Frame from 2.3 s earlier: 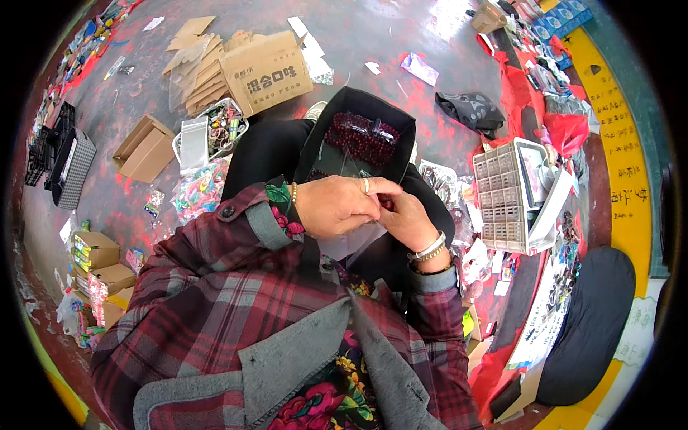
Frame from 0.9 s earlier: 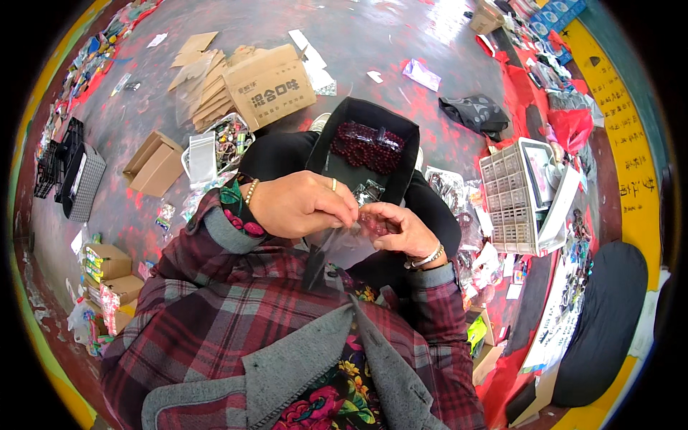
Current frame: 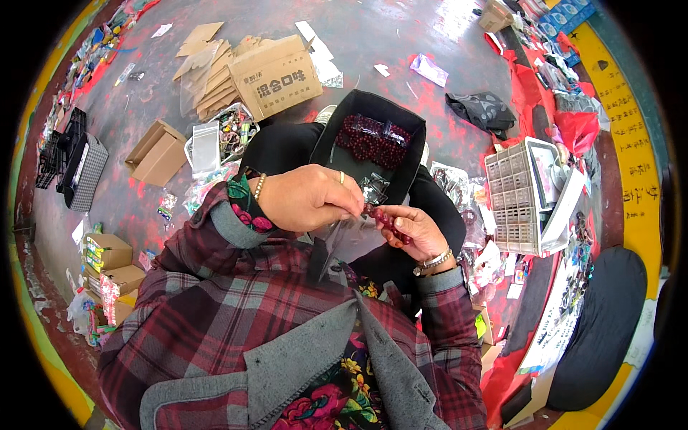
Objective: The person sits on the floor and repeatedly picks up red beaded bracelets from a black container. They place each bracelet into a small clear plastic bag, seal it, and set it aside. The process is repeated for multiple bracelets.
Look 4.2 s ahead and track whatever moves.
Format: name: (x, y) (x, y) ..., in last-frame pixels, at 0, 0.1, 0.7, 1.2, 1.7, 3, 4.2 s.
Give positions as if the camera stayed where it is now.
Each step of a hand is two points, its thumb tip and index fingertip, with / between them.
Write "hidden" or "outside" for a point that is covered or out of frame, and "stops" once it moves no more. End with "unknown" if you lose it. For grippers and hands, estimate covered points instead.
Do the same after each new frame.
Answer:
red beaded bracelet: (387, 223) (387, 224) (414, 204) (394, 204) (379, 210) (393, 204) (373, 186)
small clear plastic bag: (344, 241) (344, 242) (363, 209) (374, 205) (364, 215) (366, 203) (372, 166)
left hand: (346, 219)/(355, 218) (347, 219)/(355, 218) (355, 190)/(360, 186) (368, 190)/(369, 186) (379, 191)/(377, 194) (377, 177)/(391, 181) (338, 125)/(364, 128)
right hand: (395, 218)/(377, 212) (394, 221)/(376, 215) (426, 210)/(420, 199) (408, 216)/(408, 202) (391, 213)/(391, 199) (413, 197)/(406, 181) (409, 195)/(401, 188)

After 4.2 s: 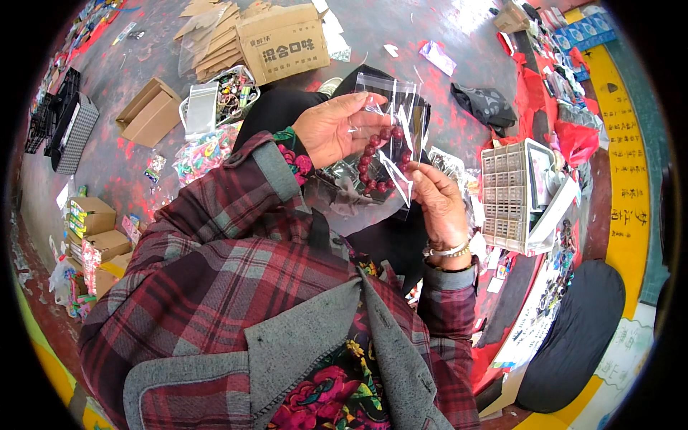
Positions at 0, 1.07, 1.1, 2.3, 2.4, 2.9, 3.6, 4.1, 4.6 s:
red beaded bracelet: (384, 160) (381, 171) (381, 173) (382, 173) (380, 168) hidden hidden (368, 156) (351, 118)
small clear plastic bag: (385, 140) (386, 149) (386, 151) (394, 154) (386, 150) (396, 165) (400, 165) (379, 143) (358, 114)
thin clear adhesive backing strip: hidden hidden hidden hidden hidden hidden hidden (455, 143) (417, 161)
left hand: (356, 93)/(382, 101) (383, 141)/(398, 140) (384, 143)/(400, 143) (383, 124)/(401, 128) (383, 124)/(400, 128) (402, 153)/(418, 145) (398, 155)/(411, 148) (368, 122)/(383, 121) (335, 85)/(353, 84)
right hand: (418, 174)/(410, 166) (421, 167)/(417, 147) (423, 166)/(420, 146) (457, 159)/(452, 153) (456, 162)/(461, 152) (411, 154)/(412, 141) (427, 149)/(431, 148) (490, 148)/(490, 148) (446, 151)/(443, 150)

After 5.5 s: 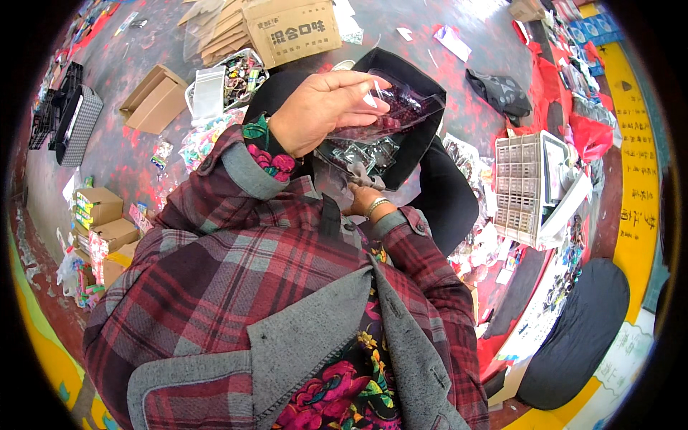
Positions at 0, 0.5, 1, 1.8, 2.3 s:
red beaded bracelet: (371, 116) (372, 115) (395, 147) (399, 145) (403, 152)
small clear plastic bag: (385, 111) (385, 107) (402, 131) (406, 134) (414, 141)
left hand: (367, 85)/(385, 83) (356, 77)/(376, 78) (371, 91)/(394, 97) (382, 111)/(396, 112) (388, 111)/(406, 110)
right hand: (349, 200)/(350, 182) (370, 187)/(374, 191) (442, 144)/(440, 122) (449, 147)/(444, 137) (457, 156)/(454, 142)

